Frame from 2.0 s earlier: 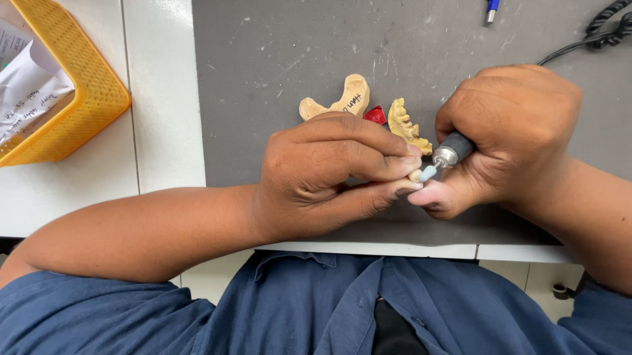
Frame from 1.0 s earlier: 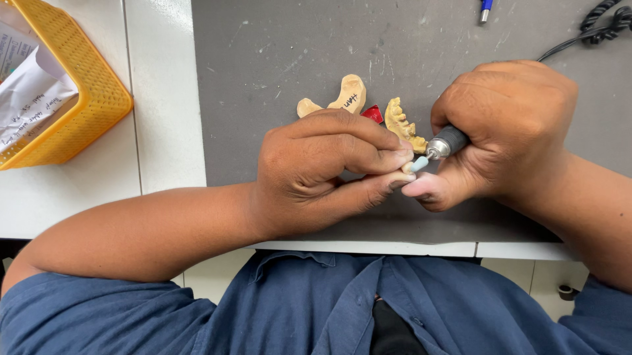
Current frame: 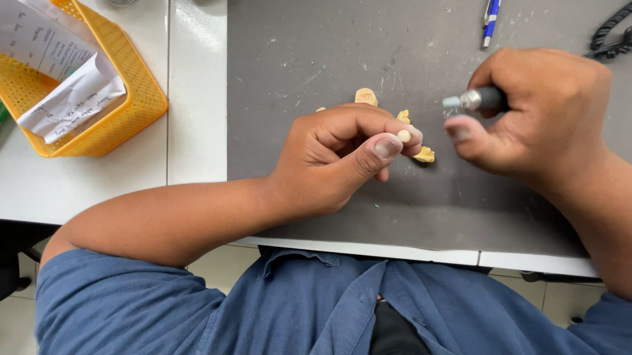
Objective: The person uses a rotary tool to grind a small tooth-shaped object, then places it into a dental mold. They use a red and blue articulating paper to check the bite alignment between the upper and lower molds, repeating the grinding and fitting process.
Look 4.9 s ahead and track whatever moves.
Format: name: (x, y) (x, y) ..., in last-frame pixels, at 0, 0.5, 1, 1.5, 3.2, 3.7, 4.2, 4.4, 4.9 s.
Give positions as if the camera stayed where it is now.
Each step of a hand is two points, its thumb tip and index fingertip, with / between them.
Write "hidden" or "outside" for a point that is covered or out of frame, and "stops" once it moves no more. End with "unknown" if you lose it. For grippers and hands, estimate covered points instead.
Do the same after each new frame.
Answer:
black rotary grinding tool: (489, 100) (475, 81) (478, 101) stops
small white tooth crown: (404, 136) (405, 159) (402, 165) (411, 169) hidden hidden (422, 159) (421, 158) (418, 156)
yellow partial dental mold: (420, 151) (420, 151) (420, 151) (420, 151) (399, 151) (413, 147) (404, 152) (406, 155) (398, 146)
left hand: (388, 147)/(402, 147) (386, 156)/(401, 171) (388, 161)/(398, 177) (398, 175)/(403, 177) (378, 149)/(382, 132) (386, 165)/(389, 143) (392, 165)/(403, 134) (397, 170)/(407, 137) (388, 156)/(392, 126)
right hand: (437, 121)/(487, 100) (452, 92)/(487, 76) (438, 99)/(472, 62) (408, 170)/(426, 148) (451, 118)/(451, 112) (439, 151)/(450, 138) (425, 173)/(433, 145) (420, 172)/(426, 144) (416, 160)/(427, 144)

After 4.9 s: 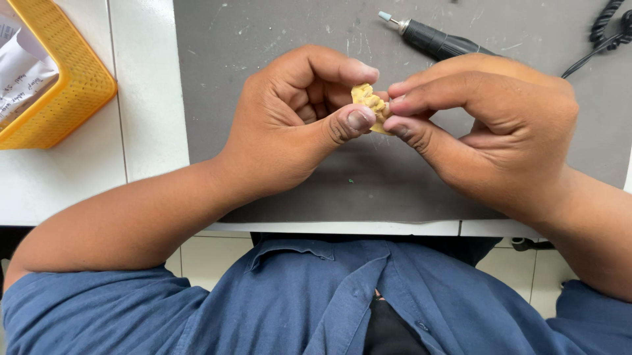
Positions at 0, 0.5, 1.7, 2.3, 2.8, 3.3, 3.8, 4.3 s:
small white tooth crown: (396, 115) (392, 113) (395, 120) (391, 133) (395, 137) (398, 137) hidden hidden
yellow partial dental mold: (372, 106) (395, 123) (399, 127) (398, 129) (399, 129) (401, 126) (398, 130) (398, 113)
left hand: (361, 118)/(365, 84) (362, 124)/(358, 96) (366, 139)/(356, 105) (373, 148)/(362, 112) (378, 158)/(365, 131) (380, 163)/(369, 131) (371, 138)/(376, 129) (381, 144)/(377, 106)
right hand: (394, 121)/(405, 100) (391, 146)/(416, 88) (400, 152)/(432, 93) (400, 144)/(428, 114) (403, 144)/(431, 112) (413, 146)/(439, 100) (402, 148)/(419, 103) (409, 131)/(426, 86)

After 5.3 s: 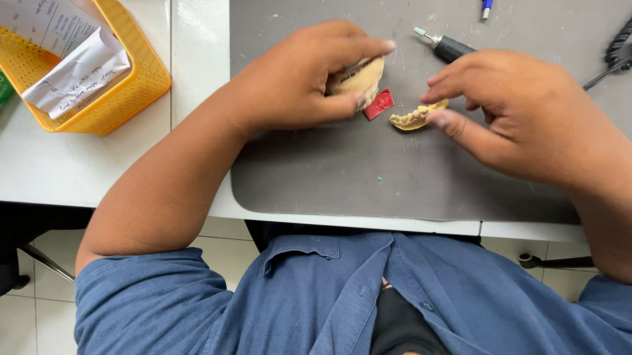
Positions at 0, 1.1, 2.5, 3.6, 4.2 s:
beige full-arch dental mold: (357, 81) (337, 18) (369, 70) (365, 67) (361, 44)
red and blue articulating paper: (378, 105) (384, 107) (392, 76) (392, 71) (382, 48)
left hand: (349, 99)/(385, 48) outside/(342, 2) (381, 85)/(395, 60) (381, 80)/(396, 53) (372, 53)/(382, 27)
right hand: (436, 122)/(432, 93) (399, 113)/(397, 85) (407, 58)/(403, 44) (409, 58)/(416, 42) (465, 122)/(440, 104)

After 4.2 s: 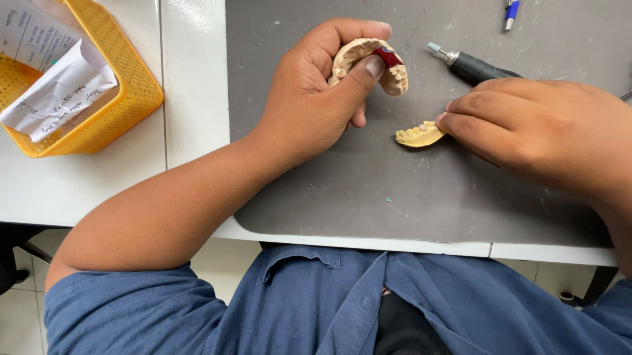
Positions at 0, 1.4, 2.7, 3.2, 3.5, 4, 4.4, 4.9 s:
yellow partial dental mold: (423, 136) (410, 145) (415, 157) (415, 161) (416, 161) (414, 173) (405, 186) (399, 185)
beige full-arch dental mold: (365, 54) (397, 110) (395, 121) (397, 125) (399, 130) (403, 141) (400, 156) (398, 152)
red and blue articulating paper: (388, 58) (428, 133) (426, 147) (426, 148) (430, 144) (428, 159) (417, 182) (410, 179)
left hand: (377, 64)/(388, 34) (409, 131)/(409, 82) (411, 150)/(407, 95) (407, 145)/(403, 102) (409, 153)/(407, 109) (398, 188)/(419, 118) (415, 219)/(415, 141) (414, 213)/(407, 139)
right hand: (474, 135)/(448, 116) (444, 152)/(441, 131) (442, 164)/(446, 139) (443, 160)/(449, 141) (441, 161)/(447, 143) (438, 165)/(445, 147) (439, 186)/(438, 160) (440, 193)/(433, 172)

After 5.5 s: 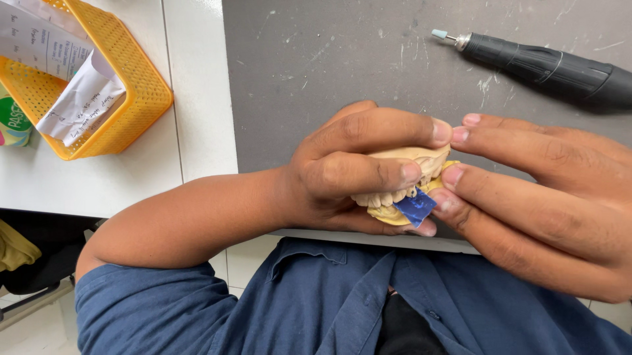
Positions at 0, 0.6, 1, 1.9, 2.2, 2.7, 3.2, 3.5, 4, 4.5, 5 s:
yellow partial dental mold: (397, 213) (417, 208) (414, 205) (410, 167) (418, 168) (437, 160) (442, 160) (444, 171) (442, 144) (444, 174) (439, 159)
beige full-arch dental mold: (407, 166) (402, 186) (395, 181) (354, 181) (377, 181) (398, 178) (408, 163) (406, 187) (399, 153) (401, 147) (396, 135)
red and blue articulating paper: (416, 206) (408, 226) (412, 218) (389, 184) (399, 197) (410, 198) (421, 199) (423, 206) (421, 205) (417, 201) (414, 187)
left hand: (428, 238)/(410, 176) (423, 238)/(393, 200) (424, 245)/(399, 185) (427, 203)/(376, 162) (420, 202)/(383, 180) (372, 180)/(400, 163) (376, 188)/(418, 140) (377, 190)/(420, 155) (381, 185)/(423, 163) (381, 186)/(424, 156) (381, 174)/(422, 147)
right hand: (453, 219)/(432, 196) (453, 224)/(430, 210) (453, 221)/(439, 209) (446, 193)/(445, 140) (431, 187)/(405, 179) (444, 191)/(416, 174) (449, 193)/(429, 176) (449, 197)/(438, 183) (444, 190)/(427, 172) (435, 186)/(420, 167) (434, 174)/(414, 158)

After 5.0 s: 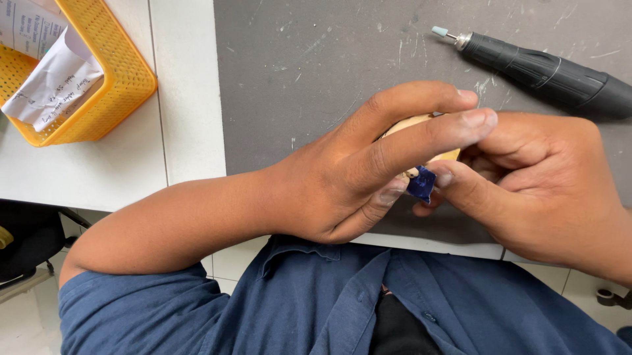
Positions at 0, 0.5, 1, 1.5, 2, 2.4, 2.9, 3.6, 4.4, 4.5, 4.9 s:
small white tooth crown: hidden hidden hidden hidden hidden hidden hidden hidden (429, 93) (434, 93) (443, 112)
yellow partial dental mold: (446, 155) (443, 119) (449, 158) (449, 125) (450, 138) (449, 127) (450, 141) (427, 76) (450, 83) (451, 83) (459, 94)
beige full-arch dental mold: (407, 127) (404, 130) (403, 130) (404, 132) (399, 131) (401, 140) (399, 152) (390, 89) (343, 95) (333, 79) (370, 68)
red and blue articulating paper: (421, 183) (422, 183) (419, 187) (421, 190) (417, 190) (419, 197) (419, 208) (416, 111) (392, 107) stops
left hand: (388, 169)/(436, 142) (381, 172)/(435, 135) (388, 177)/(446, 139) (385, 174)/(433, 149) (387, 172)/(434, 145) (379, 178)/(428, 160) (393, 192)/(433, 179) (382, 128)/(427, 40) (387, 100)/(377, 86) (372, 85)/(367, 58) (378, 74)/(370, 37)
right hand: (440, 171)/(420, 152) (444, 170)/(421, 156) (443, 177)/(429, 160) (438, 176)/(419, 156) (442, 173)/(420, 151) (445, 176)/(419, 154) (439, 185)/(425, 170) (445, 94)/(407, 98) (454, 91)/(434, 87) (459, 92)/(434, 81) (461, 116)/(432, 86)

